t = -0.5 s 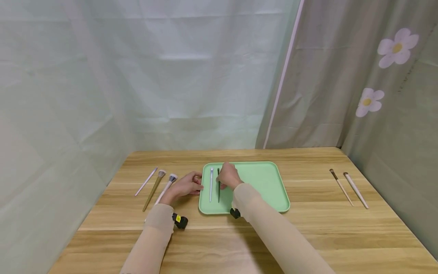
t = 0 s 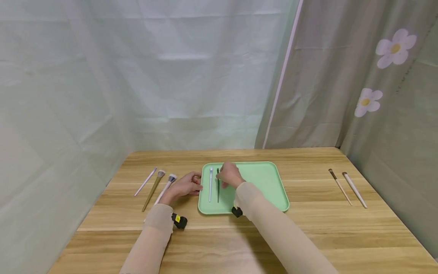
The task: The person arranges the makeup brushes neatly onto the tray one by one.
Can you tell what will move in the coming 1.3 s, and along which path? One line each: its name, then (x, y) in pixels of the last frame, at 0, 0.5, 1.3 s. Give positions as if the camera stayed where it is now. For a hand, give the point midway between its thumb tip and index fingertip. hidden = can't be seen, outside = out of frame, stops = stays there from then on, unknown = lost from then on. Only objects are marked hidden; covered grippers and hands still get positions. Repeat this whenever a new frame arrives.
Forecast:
right hand: (210, 179) (218, 168) unknown

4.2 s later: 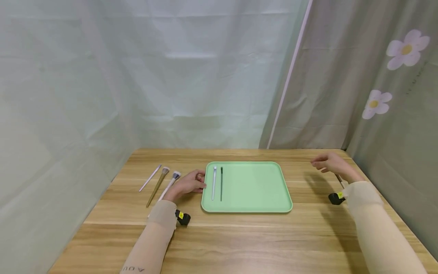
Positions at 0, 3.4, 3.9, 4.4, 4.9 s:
slim beige brush with bronze ferrule: (342, 183) hidden (318, 180) (304, 176) (291, 175)

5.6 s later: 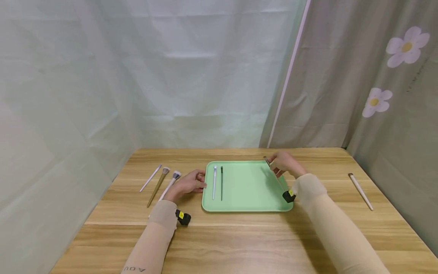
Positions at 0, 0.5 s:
slim beige brush with bronze ferrule: (274, 174) (263, 178)
right hand: (263, 166) (253, 171)

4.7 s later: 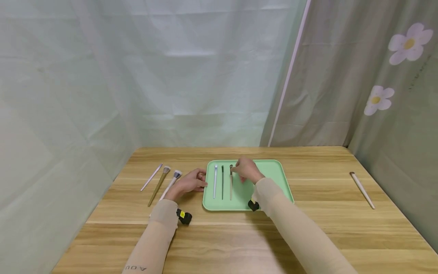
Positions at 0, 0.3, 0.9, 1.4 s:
right hand: (226, 172) (229, 168) (243, 167) (257, 162)

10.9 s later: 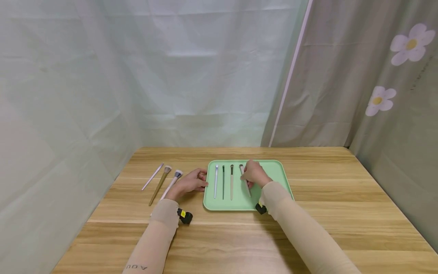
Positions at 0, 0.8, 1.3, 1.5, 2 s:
right hand: (235, 180) (233, 180) (237, 173) (242, 166) (265, 163)

